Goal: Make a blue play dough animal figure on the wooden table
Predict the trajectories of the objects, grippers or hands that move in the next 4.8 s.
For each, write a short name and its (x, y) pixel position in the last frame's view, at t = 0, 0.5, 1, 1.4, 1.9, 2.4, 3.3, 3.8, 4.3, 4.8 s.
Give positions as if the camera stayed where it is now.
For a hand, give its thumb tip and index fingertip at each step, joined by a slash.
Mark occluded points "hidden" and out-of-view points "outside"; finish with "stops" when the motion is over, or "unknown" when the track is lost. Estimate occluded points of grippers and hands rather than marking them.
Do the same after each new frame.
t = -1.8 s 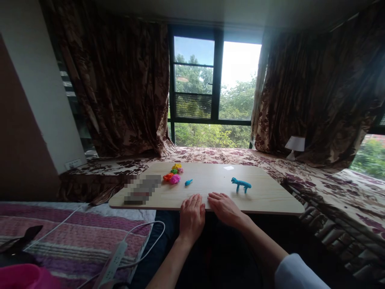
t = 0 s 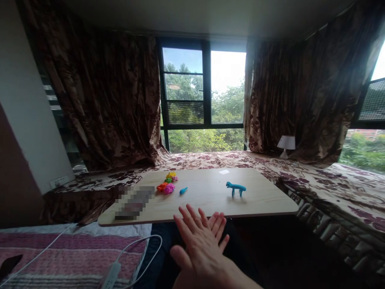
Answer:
thin blue play dough strip: hidden hidden hidden hidden (201, 230) (212, 209) stops

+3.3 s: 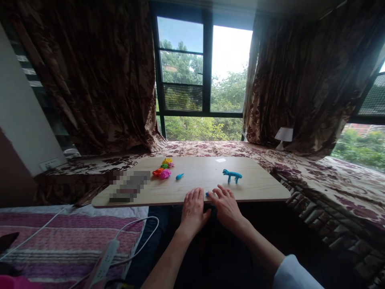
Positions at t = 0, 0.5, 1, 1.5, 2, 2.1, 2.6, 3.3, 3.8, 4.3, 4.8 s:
left hand: (207, 209)/(206, 191) (205, 210)/(205, 191) (204, 210)/(205, 191) (204, 211)/(205, 191) (205, 211)/(206, 189) (205, 211)/(206, 190) (206, 210)/(206, 190) (206, 210)/(207, 190) (204, 210)/(204, 191) (201, 210)/(203, 192) (199, 211)/(199, 192)
right hand: (217, 206)/(208, 193) (216, 207)/(208, 193) (216, 210)/(209, 194) (215, 211)/(209, 193) (214, 211)/(208, 193) (213, 209)/(208, 191) (215, 207)/(209, 190) (216, 205)/(210, 190) (210, 204)/(206, 192) (210, 205)/(205, 191) (207, 203)/(202, 192)

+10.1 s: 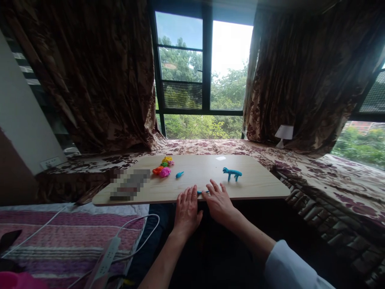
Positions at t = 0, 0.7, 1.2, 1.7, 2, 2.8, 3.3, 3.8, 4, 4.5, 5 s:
thin blue play dough strip: (202, 193) (202, 191) (204, 190) (206, 189) (205, 190) (214, 201) (213, 202) (213, 201) (214, 203) (210, 187) (204, 192)
left hand: (200, 209)/(198, 187) (200, 209)/(202, 188) (203, 194)/(203, 190) (200, 193)/(203, 189) (198, 193)/(200, 188) (207, 202)/(208, 198) (209, 206)/(212, 201) (210, 206)/(212, 199) (210, 206)/(212, 203) (207, 190)/(208, 190) (201, 194)/(202, 192)
right hand: (206, 203)/(202, 192) (206, 201)/(202, 190) (217, 197)/(209, 186) (216, 198)/(209, 192) (220, 193)/(212, 187) (218, 204)/(213, 197) (220, 204)/(215, 203) (221, 203)/(217, 203) (220, 205)/(215, 204) (215, 190)/(210, 188) (211, 196)/(207, 194)

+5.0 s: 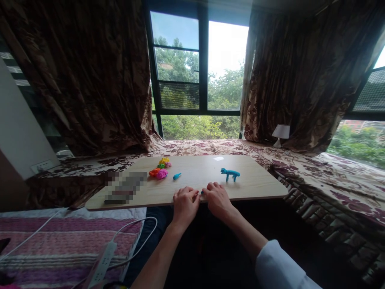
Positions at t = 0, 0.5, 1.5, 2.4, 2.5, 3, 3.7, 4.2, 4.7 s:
left hand: (198, 195)/(200, 193) (193, 208)/(195, 193) (192, 208)/(195, 193) (199, 194)/(201, 192) stops

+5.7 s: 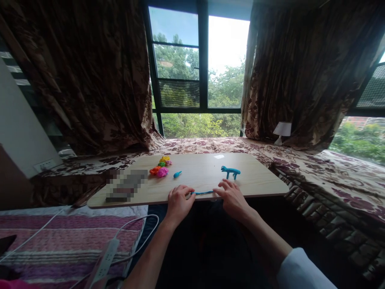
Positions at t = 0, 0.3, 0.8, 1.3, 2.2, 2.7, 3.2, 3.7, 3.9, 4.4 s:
left hand: (194, 194)/(195, 193) (194, 194)/(196, 191) (195, 194)/(197, 192) (195, 192)/(197, 191) (202, 191)/(204, 188) (201, 193)/(204, 190) (200, 194)/(203, 192) (192, 192)/(195, 190) (193, 193)/(195, 191) (189, 196)/(194, 192)
right hand: (227, 199)/(214, 191) (223, 198)/(211, 190) (217, 198)/(210, 194) (211, 190)/(208, 190) (219, 184)/(215, 185) (219, 198)/(209, 193) (217, 197)/(208, 192) (223, 197)/(212, 189) (221, 194)/(211, 187) (196, 208)/(197, 191)

